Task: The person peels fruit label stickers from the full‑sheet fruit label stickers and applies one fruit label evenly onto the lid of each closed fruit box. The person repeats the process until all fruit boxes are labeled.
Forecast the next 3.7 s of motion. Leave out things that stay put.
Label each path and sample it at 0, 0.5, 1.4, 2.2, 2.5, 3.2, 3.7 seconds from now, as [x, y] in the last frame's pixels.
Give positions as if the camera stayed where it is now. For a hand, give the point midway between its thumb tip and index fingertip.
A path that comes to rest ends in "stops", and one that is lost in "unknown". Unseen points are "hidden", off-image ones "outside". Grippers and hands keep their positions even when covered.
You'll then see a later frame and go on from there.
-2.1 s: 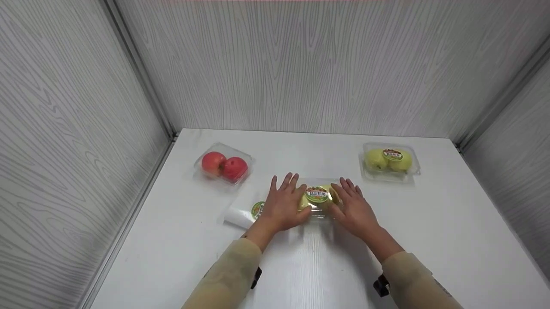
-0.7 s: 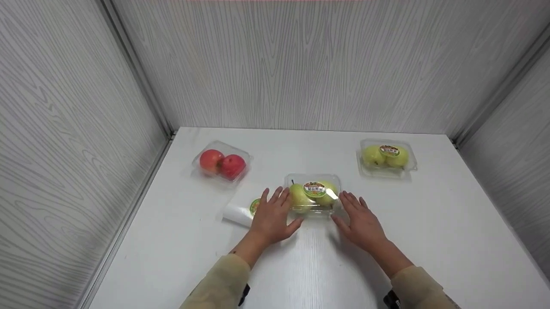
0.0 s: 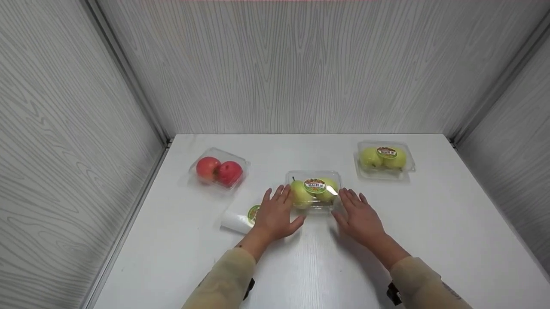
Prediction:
clear box of green pears: [314, 191] [317, 184] [324, 167] [328, 157] stops
left hand: [294, 198] [299, 191] [306, 172] [312, 160] [313, 159] [306, 155] [270, 156]
right hand: [334, 197] [337, 189] [342, 171] [345, 159] [346, 158] [345, 155] [325, 159]

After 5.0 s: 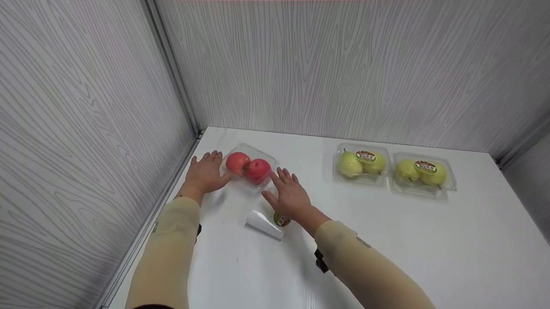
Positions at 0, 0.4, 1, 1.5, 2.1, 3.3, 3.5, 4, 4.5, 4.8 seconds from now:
clear box of red apples: [248, 167] [248, 166] [251, 166] [271, 166] [293, 170] [309, 187] [312, 190] [318, 196] [326, 200] [331, 200]
white sticker backing sheet: [267, 220] [267, 220] [267, 220] [267, 220] [267, 220] [293, 233] [295, 236] [298, 243] [300, 246] [301, 248]
oval fruit label sticker: [282, 219] [282, 219] [282, 219] [282, 219] [282, 219] [277, 235] [276, 237] [277, 241] [279, 244] [280, 245]
left hand: [225, 160] [224, 160] [227, 163] [246, 166] [272, 171] [287, 191] [290, 195] [294, 200] [301, 204] [306, 205]
right hand: [264, 178] [254, 181] [256, 183] [282, 176] [309, 177] [329, 198] [332, 201] [338, 208] [346, 212] [351, 214]

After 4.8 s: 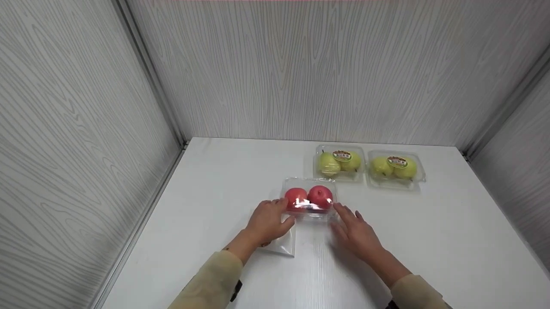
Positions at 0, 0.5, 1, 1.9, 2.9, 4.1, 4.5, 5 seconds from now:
clear box of red apples: [309, 197] [314, 197] [318, 196] stops
white sticker backing sheet: [281, 242] [282, 242] [282, 242] [282, 242] [269, 232] [262, 236] stops
left hand: [287, 204] [294, 204] [297, 203] [290, 197] [254, 209] [254, 229] [250, 234] [246, 235]
right hand: [329, 209] [335, 209] [340, 210] [343, 205] [285, 254] [287, 257] unknown

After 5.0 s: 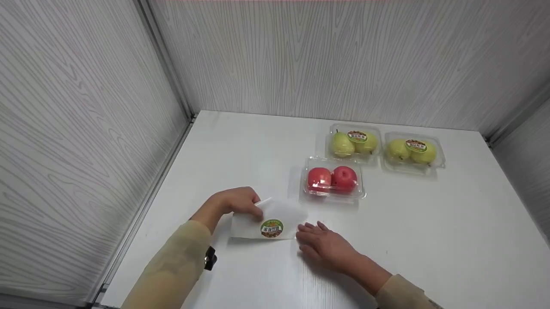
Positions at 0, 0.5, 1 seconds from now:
white sticker backing sheet: [269, 218] [247, 193] [256, 174]
oval fruit label sticker: [272, 228] [261, 200] [268, 176]
left hand: [255, 214] [244, 187] [250, 165]
right hand: [295, 236] [286, 213] [284, 178]

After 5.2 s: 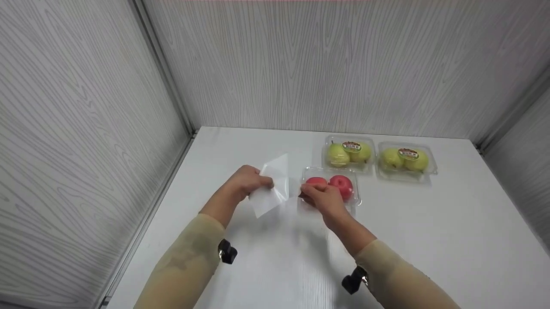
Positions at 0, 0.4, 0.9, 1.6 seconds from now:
white sticker backing sheet: [271, 185] [268, 187] [267, 188] [260, 197]
left hand: [267, 181] [263, 182] [260, 183] [250, 189]

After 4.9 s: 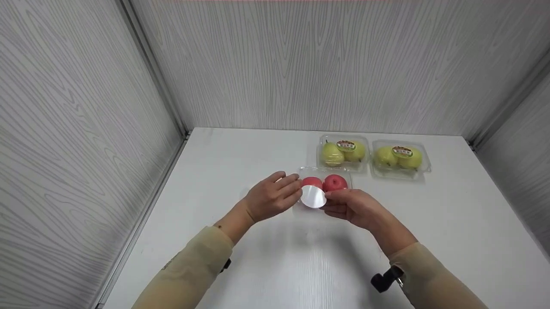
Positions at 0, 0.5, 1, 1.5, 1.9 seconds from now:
oval fruit label sticker: [313, 197] [314, 198] [320, 194] [329, 183] [330, 188]
left hand: [295, 183] [297, 187] [305, 186] [309, 184] [310, 187]
right hand: [319, 192] [319, 193] [332, 185] [341, 177] [338, 180]

